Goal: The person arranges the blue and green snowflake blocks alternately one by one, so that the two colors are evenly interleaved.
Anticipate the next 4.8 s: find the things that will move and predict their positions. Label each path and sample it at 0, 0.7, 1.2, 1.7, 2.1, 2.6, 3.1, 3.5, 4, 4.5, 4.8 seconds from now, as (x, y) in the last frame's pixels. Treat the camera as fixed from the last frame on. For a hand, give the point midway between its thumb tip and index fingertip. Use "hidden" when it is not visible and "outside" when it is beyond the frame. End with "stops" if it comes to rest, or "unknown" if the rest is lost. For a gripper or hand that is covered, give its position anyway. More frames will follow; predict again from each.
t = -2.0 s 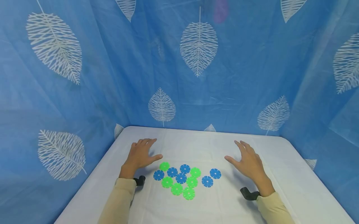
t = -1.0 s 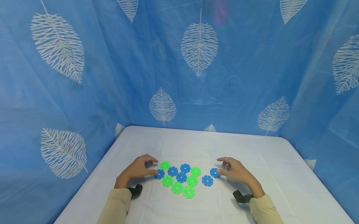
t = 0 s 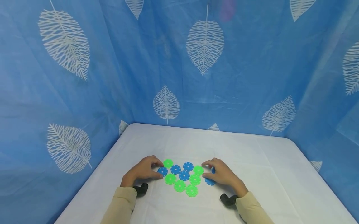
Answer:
blue snowflake block: (162, 172) (163, 172) (163, 172) (163, 170) (164, 160) (161, 147) (159, 141) (155, 143) (156, 146) stops
left hand: (164, 173) (164, 173) (164, 173) (164, 172) (163, 160) (160, 146) (159, 141) (156, 142) (156, 145) stops

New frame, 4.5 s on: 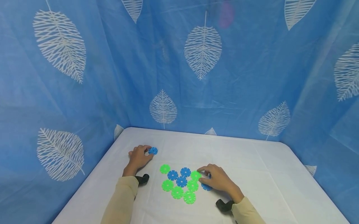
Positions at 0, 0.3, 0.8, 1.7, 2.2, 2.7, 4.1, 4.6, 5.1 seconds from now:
green snowflake block: (196, 176) (196, 176) (196, 176) (197, 174) (188, 162) (177, 146) (163, 155) stops
right hand: (200, 177) (199, 177) (199, 176) (201, 175) (192, 164) (180, 148) (166, 156) stops

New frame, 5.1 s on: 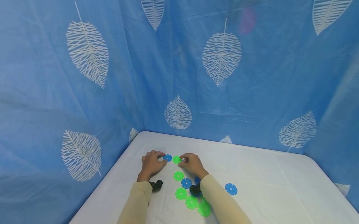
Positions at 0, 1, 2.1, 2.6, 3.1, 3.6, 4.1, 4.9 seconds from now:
right hand: (180, 161) (206, 163) (237, 172) (237, 178) (235, 184) (233, 189) stops

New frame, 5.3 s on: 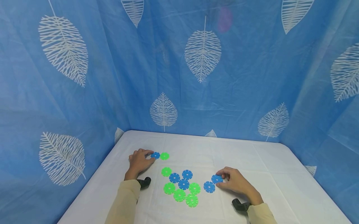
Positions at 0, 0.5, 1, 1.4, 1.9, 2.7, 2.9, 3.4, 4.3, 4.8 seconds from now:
blue snowflake block: (217, 179) (218, 179) (216, 172) (209, 158) (195, 148) (182, 149) (179, 152) (176, 157) stops
right hand: (218, 181) (219, 181) (217, 174) (209, 161) (196, 150) (182, 151) (179, 154) (176, 158) (175, 158) (177, 155)

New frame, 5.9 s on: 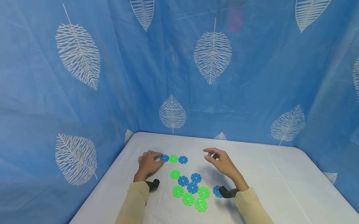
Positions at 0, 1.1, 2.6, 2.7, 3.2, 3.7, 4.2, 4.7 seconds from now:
right hand: (205, 155) (221, 159) (204, 191) (204, 190) (204, 193) stops

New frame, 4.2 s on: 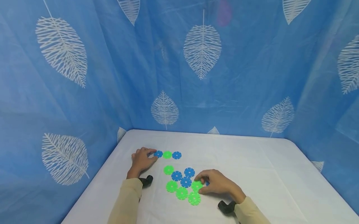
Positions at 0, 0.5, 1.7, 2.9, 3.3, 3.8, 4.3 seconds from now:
green snowflake block: (197, 186) (197, 186) (197, 185) (194, 149) (187, 150) (187, 151) (185, 155)
right hand: (198, 188) (198, 188) (199, 183) (197, 147) (191, 148) (190, 150) (187, 153)

